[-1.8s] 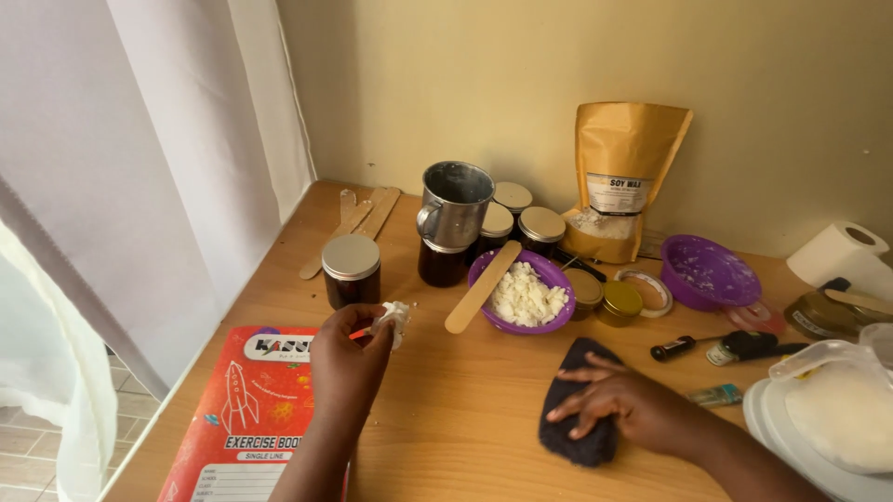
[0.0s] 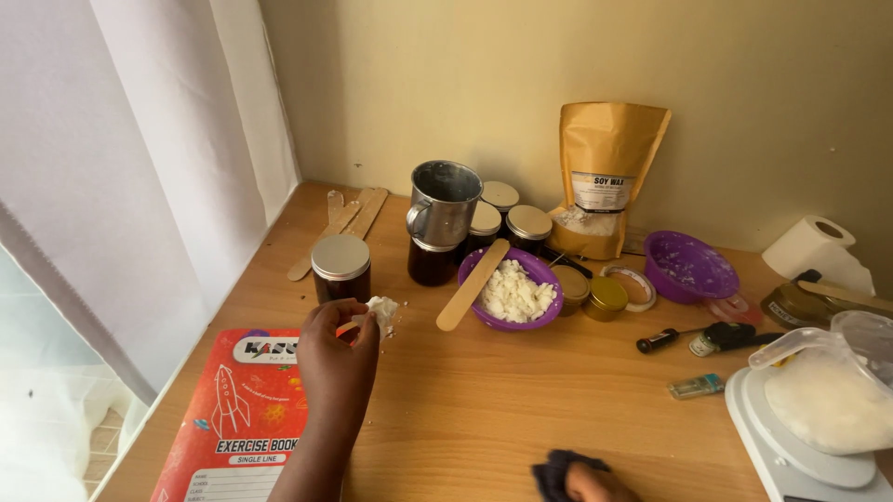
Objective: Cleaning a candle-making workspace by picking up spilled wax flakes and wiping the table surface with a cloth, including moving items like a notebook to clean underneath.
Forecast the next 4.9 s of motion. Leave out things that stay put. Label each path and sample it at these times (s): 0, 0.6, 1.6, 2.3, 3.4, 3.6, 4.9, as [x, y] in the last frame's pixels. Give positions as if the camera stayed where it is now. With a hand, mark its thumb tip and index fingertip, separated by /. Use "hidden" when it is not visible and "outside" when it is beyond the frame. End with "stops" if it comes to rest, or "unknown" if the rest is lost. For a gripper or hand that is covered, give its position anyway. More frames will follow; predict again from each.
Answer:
dark cleaning cloth: [561, 474] [424, 426] [462, 459] stops
crumpled white tissue: [382, 312] [353, 299] [381, 330] [348, 462] hidden hidden [411, 317]
small matchstick: [346, 328] [316, 324] hidden hidden hidden hidden hidden
left hand: [368, 316]/[368, 310] [339, 307]/[337, 305] [356, 364]/[310, 329] [341, 346]/[311, 333] [327, 336]/[315, 321] [327, 333]/[312, 321] [346, 318]/[343, 309]
right hand: [528, 483]/[532, 450] [455, 433]/[444, 409] [395, 341]/[384, 327] [333, 476]/[357, 477] [332, 381]/[329, 386] [351, 361]/[351, 358] [429, 356]/[417, 331]

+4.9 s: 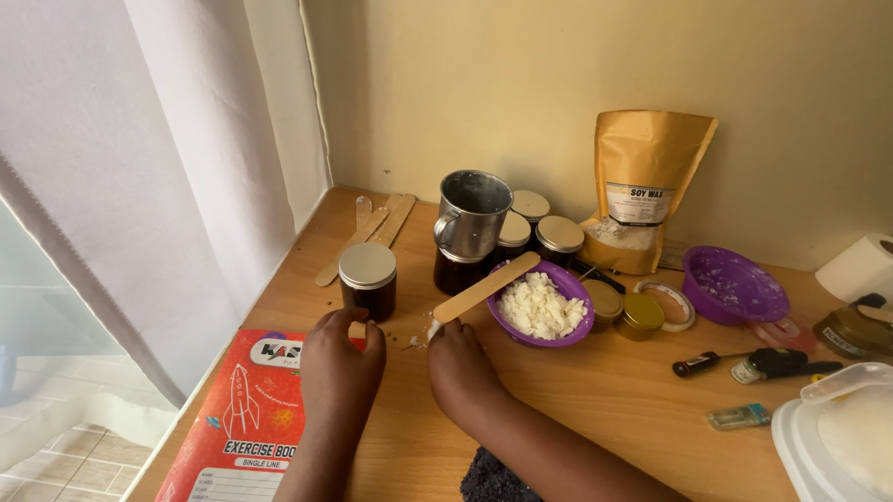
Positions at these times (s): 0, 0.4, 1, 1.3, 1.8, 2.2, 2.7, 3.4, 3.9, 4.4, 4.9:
crumpled white tissue: [434, 329] [463, 365] [475, 357] [477, 330] [400, 324] [390, 337] [405, 347] [408, 353] [407, 350] [422, 350] [431, 368]
wide wooden stirring stick: [486, 287] [485, 288] [517, 305] stops
left hand: [368, 326]/[366, 316] [440, 349]/[432, 303] [415, 341]/[428, 302] [348, 325]/[359, 305] [314, 309]/[340, 305] [321, 310]/[349, 310] stops
right hand: [450, 371]/[439, 344] [482, 383]/[476, 389] [466, 392]/[471, 387] [460, 364]/[460, 359] [419, 344]/[395, 333] [377, 365]/[382, 360] [426, 358]/[406, 367] [428, 368]/[405, 364] [403, 368]/[413, 377] [438, 359]/[429, 340] [442, 369]/[431, 359]

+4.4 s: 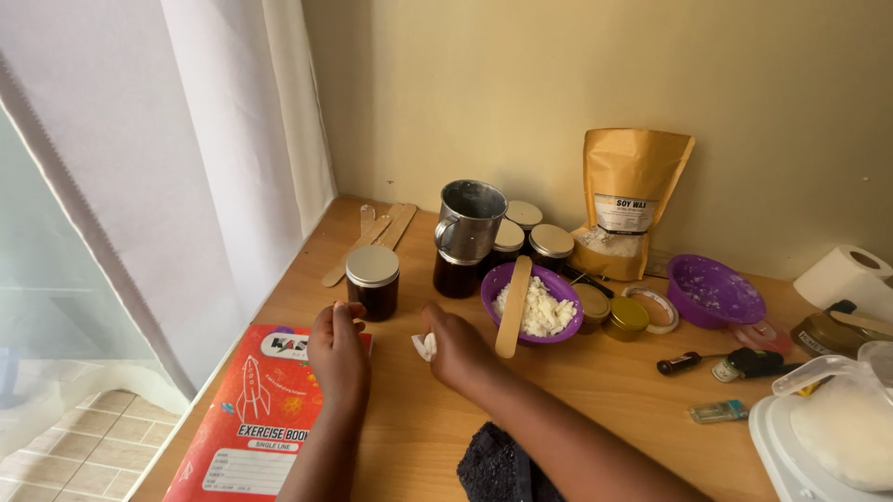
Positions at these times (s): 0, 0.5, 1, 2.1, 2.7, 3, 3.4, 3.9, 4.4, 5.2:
crumpled white tissue: [424, 346] [433, 363] [436, 328] [441, 363] [405, 366] [387, 368] [416, 455] [449, 350] [446, 356] [439, 347]
left hand: [340, 307]/[364, 309] [337, 306]/[362, 309] [408, 317]/[409, 313] [384, 330]/[383, 306] [340, 320]/[333, 300] [334, 316]/[327, 296] [406, 323]/[407, 310] [469, 366]/[464, 335] [459, 372]/[442, 328] [438, 343]/[437, 337]
right hand: [439, 354]/[431, 336] [443, 364]/[432, 356] [425, 335]/[425, 322] [457, 370]/[447, 372] [431, 334]/[417, 325] [400, 373]/[400, 381] [433, 447]/[413, 450] [448, 355]/[467, 364] [464, 379]/[440, 357] [464, 353]/[463, 317]

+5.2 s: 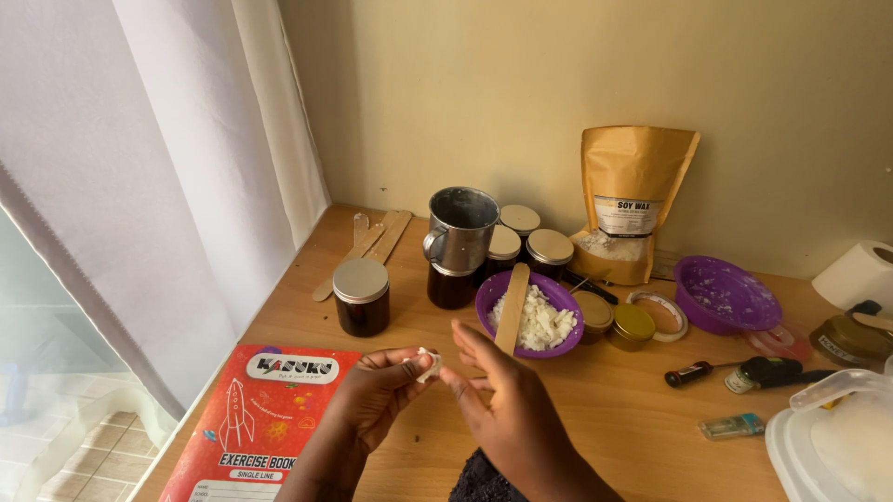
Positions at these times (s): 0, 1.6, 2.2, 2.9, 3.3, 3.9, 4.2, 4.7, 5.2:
dark cleaning cloth: [481, 481] hidden [497, 469] [457, 464] [448, 450] [472, 483] [455, 437] [448, 475] [635, 480]
crumpled white tissue: [428, 365] [405, 237] [410, 246] stops
left hand: [426, 362]/[426, 355] [403, 228]/[399, 211] [343, 226]/[346, 224] [335, 334]/[316, 316] [383, 350]/[332, 318] [381, 349]/[342, 320] [372, 347]/[341, 324] [368, 348]/[341, 326] [364, 349]/[342, 330]

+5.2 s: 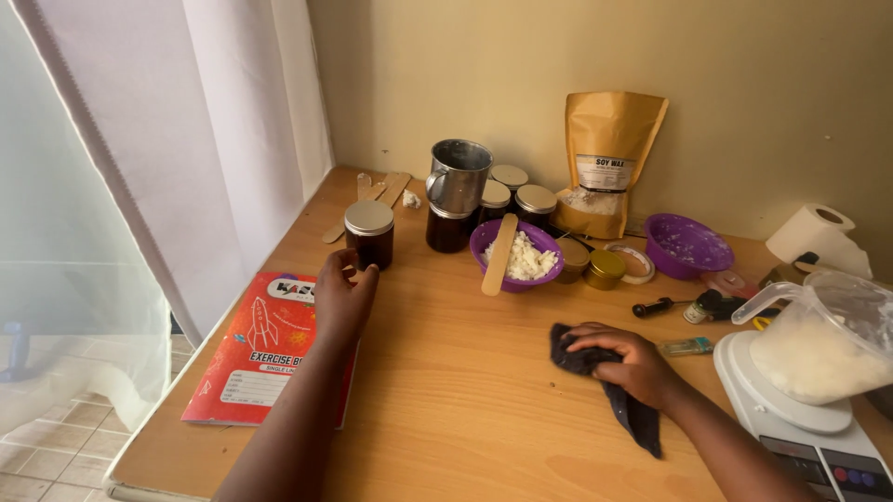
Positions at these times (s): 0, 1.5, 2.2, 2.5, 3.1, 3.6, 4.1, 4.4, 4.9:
dark cleaning cloth: [603, 374] [527, 394] [595, 437] [501, 411] [435, 355] [430, 353] [434, 352] [472, 338] [472, 338]
red exercise book: [276, 349] [276, 349] [276, 349] [276, 349] [292, 344] [277, 334] [274, 340] [376, 300] [392, 277]
left hand: [375, 268]/[354, 255] [358, 268]/[352, 259] [365, 271]/[360, 260] [366, 269]/[360, 260] [378, 332]/[300, 308] [357, 369]/[279, 318] [312, 365]/[313, 324] [406, 371]/[392, 310] [358, 305]/[356, 280]
right hand: [593, 373]/[570, 353] [525, 413]/[518, 427] [601, 472]/[580, 418] [497, 428]/[480, 373] [410, 336]/[379, 308] [410, 336]/[382, 312] [408, 325]/[393, 314] [401, 306]/[396, 291] [435, 267]/[422, 264]

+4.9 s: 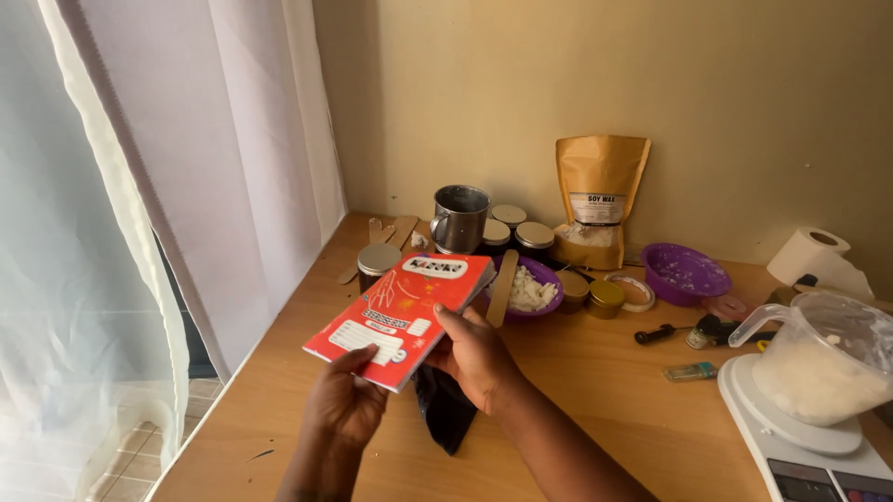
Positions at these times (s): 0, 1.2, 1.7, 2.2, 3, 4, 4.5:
dark cleaning cloth: [444, 407] [360, 361] [326, 411] [461, 442] [484, 368] [588, 446] [541, 465]
red exercise book: [402, 317] [270, 238] [265, 240] [260, 245] [280, 318] [322, 370] [317, 360]
left hand: [372, 343]/[370, 320] [266, 285]/[246, 256] [264, 290]/[240, 259] [262, 293]/[236, 265] [278, 361]/[251, 325] [315, 392]/[234, 429] [334, 400]/[273, 386]
right hand: [441, 306]/[429, 304] [326, 362]/[325, 324] [314, 446]/[275, 421] [460, 487]/[427, 477] [470, 366]/[449, 340] [599, 459]/[559, 419] [536, 500]/[551, 467]

